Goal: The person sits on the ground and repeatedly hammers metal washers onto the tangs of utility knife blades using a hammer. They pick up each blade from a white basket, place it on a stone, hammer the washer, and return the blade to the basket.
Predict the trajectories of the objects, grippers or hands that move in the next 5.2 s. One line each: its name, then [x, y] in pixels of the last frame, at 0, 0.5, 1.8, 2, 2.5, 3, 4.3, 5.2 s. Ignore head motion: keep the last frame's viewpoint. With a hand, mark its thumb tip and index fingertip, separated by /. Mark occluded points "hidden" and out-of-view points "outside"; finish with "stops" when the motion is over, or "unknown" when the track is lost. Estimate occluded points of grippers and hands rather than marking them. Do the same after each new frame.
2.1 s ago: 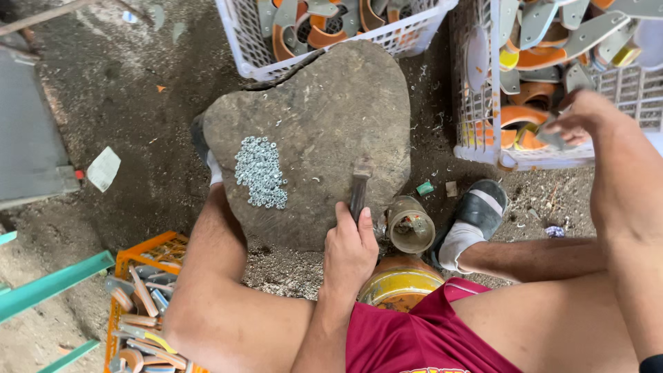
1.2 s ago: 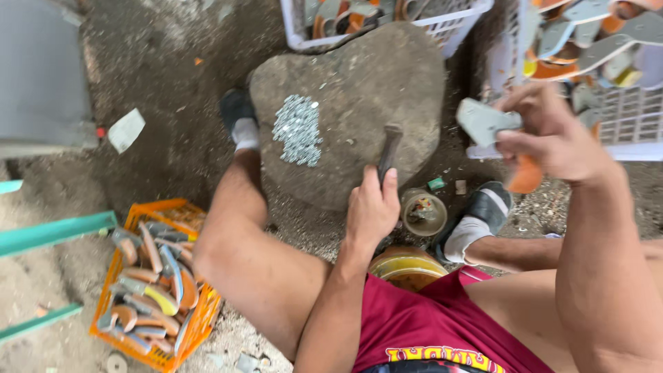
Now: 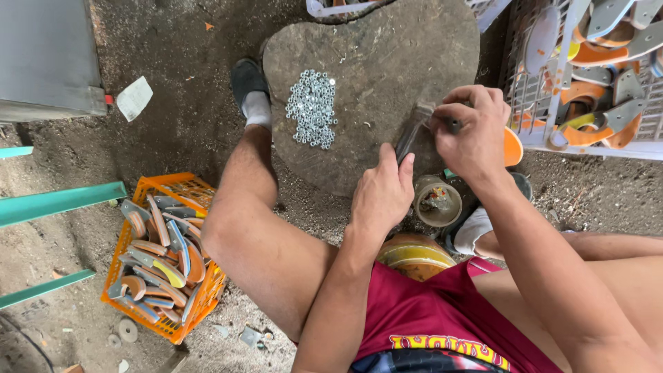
hammer: [409, 136] [412, 137] [424, 140] [423, 142] [420, 140] [419, 138] [457, 134] [408, 136]
gray blade piece with curved orange handle: [487, 128] [482, 118] [458, 118] [476, 116] [474, 115] [480, 108] [482, 110] [480, 114]
left hand: [409, 156]/[392, 156] [415, 157]/[395, 157] [422, 163]/[404, 166] [423, 163]/[404, 164] [423, 162]/[403, 165] [421, 161]/[401, 161] [458, 153]/[438, 152] [413, 156]/[395, 155]
right hand: [436, 126]/[436, 117] [474, 148]/[481, 108] [440, 95]/[447, 92] [473, 129]/[474, 117] [467, 124]/[466, 111] [476, 119]/[476, 96] [481, 120]/[478, 102] [481, 126]/[474, 101]

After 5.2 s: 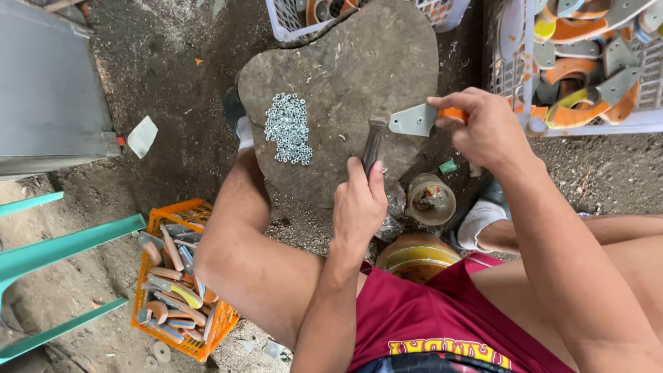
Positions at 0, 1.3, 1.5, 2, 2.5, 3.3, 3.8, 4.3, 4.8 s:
gray blade piece with curved orange handle: [439, 113] [401, 116] [414, 120] [438, 118] [443, 116] [450, 114] [452, 110] hidden hidden
right hand: [444, 124]/[432, 101] [382, 117]/[384, 108] [414, 127]/[415, 119] [414, 126]/[407, 122] [431, 144]/[434, 106] [433, 138]/[437, 100] [432, 138]/[437, 97] [516, 22]/outside [539, 119]/[543, 118]

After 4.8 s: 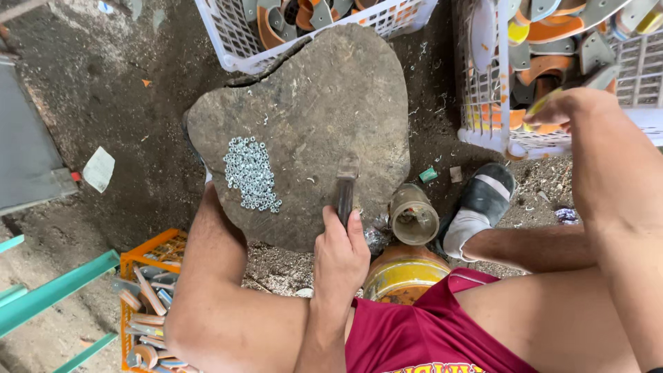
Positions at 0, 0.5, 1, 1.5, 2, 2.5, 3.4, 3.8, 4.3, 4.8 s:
hammer: [345, 194] [347, 195] [345, 194] [354, 198] [367, 205] [386, 176] [360, 198] [361, 198] [359, 199] [358, 308]
gray blade piece with curved orange handle: [582, 95] [575, 103] [633, 71] [415, 150] [432, 166] [432, 166] [410, 160] [410, 161] [412, 159] [406, 151]
left hand: [355, 213]/[340, 208] [356, 213]/[340, 207] [353, 215]/[339, 209] [360, 223]/[350, 222] [374, 224]/[356, 215] [396, 231]/[389, 221] [367, 221]/[350, 220] [368, 222]/[352, 222] [367, 221]/[351, 222] [382, 290]/[375, 261]
right hand: [522, 121]/[525, 118] [514, 124]/[540, 113] [612, 71]/[642, 23] [439, 166]/[423, 141] [347, 219]/[341, 208] [288, 216]/[288, 207] [408, 172]/[396, 164] [406, 171]/[397, 164] [415, 172]/[401, 149] [416, 164]/[406, 142]

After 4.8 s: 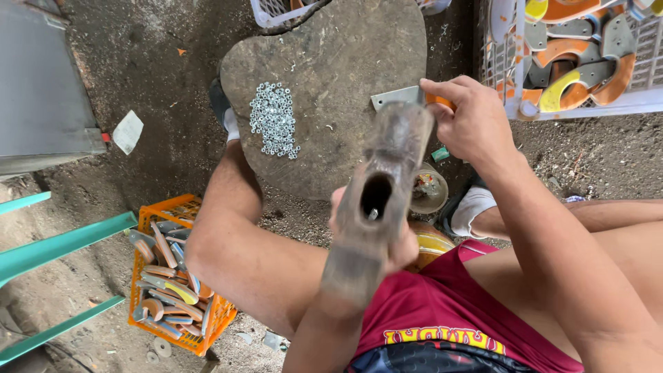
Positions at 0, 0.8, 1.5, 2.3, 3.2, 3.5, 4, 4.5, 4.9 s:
hammer: [373, 207] [395, 134] [381, 138] [380, 144] [371, 138] [369, 141] [363, 163] [339, 211] [359, 145]
gray blade piece with curved orange handle: [426, 97] [429, 98] [442, 100] [442, 100] [433, 105] stops
left hand: [398, 189]/[393, 162] [398, 159]/[382, 155] [383, 163]/[366, 165] [386, 170]/[376, 173] [377, 160]/[361, 164] [376, 161]/[362, 161] [380, 169]/[369, 162] [376, 176]/[360, 168] [369, 168]/[360, 169]
right hand: [434, 108]/[426, 85] [439, 108]/[427, 85] [408, 105]/[401, 81] [348, 120]/[348, 113] [403, 117]/[398, 101] [412, 130]/[414, 93] [414, 129]/[414, 95] [414, 128]/[414, 93] [416, 136]/[415, 97]

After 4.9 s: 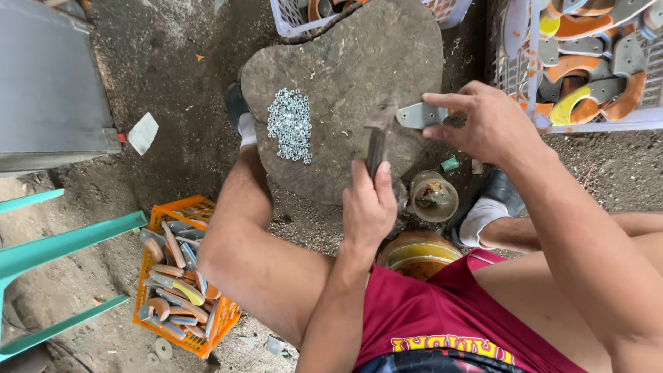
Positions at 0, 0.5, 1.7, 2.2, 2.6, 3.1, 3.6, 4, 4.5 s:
hammer: [376, 145] [374, 143] [381, 139] [383, 147] [397, 138] [415, 135] [403, 134] [395, 147] [394, 144]
gray blade piece with curved yellow handle: [587, 91] [587, 91] [594, 18] [444, 108] [446, 111] stops
left hand: [385, 167]/[376, 169] [384, 159]/[370, 160] [391, 156]/[376, 157] [386, 165]/[378, 168] [399, 167]/[386, 168] [420, 189]/[415, 179] [410, 184]/[404, 174] [400, 167]/[384, 169] [398, 167]/[383, 171]
right hand: [431, 138]/[432, 101] outside [608, 45]/[597, 25] [459, 116]/[460, 104] [401, 117]/[398, 105] [326, 161]/[325, 154] [331, 160]/[335, 151] [442, 122]/[441, 112] [439, 123]/[435, 114]

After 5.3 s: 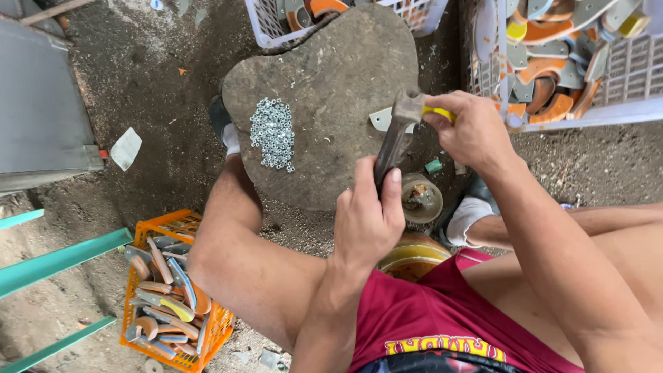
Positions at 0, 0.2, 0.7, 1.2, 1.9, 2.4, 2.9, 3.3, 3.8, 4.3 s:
hammer: [394, 140] [354, 255] [355, 183] [360, 143] [386, 121] [384, 140] [368, 149] stops
gray blade piece with curved yellow handle: [426, 111] [419, 112] [421, 110] [419, 109] [431, 111] [431, 111] [435, 114] stops
left hand: [393, 177]/[381, 169] [407, 183]/[390, 169] [389, 191]/[384, 179] [370, 168]/[358, 166] [389, 184]/[381, 181] [397, 187]/[393, 172] [373, 170]/[354, 166] [374, 170]/[356, 169] stops
right hand: [428, 117]/[423, 101] [428, 119]/[423, 101] [430, 116]/[424, 97] [428, 118]/[422, 99] [320, 169]/[315, 163] [308, 168]/[307, 163] [397, 128]/[388, 121] stops

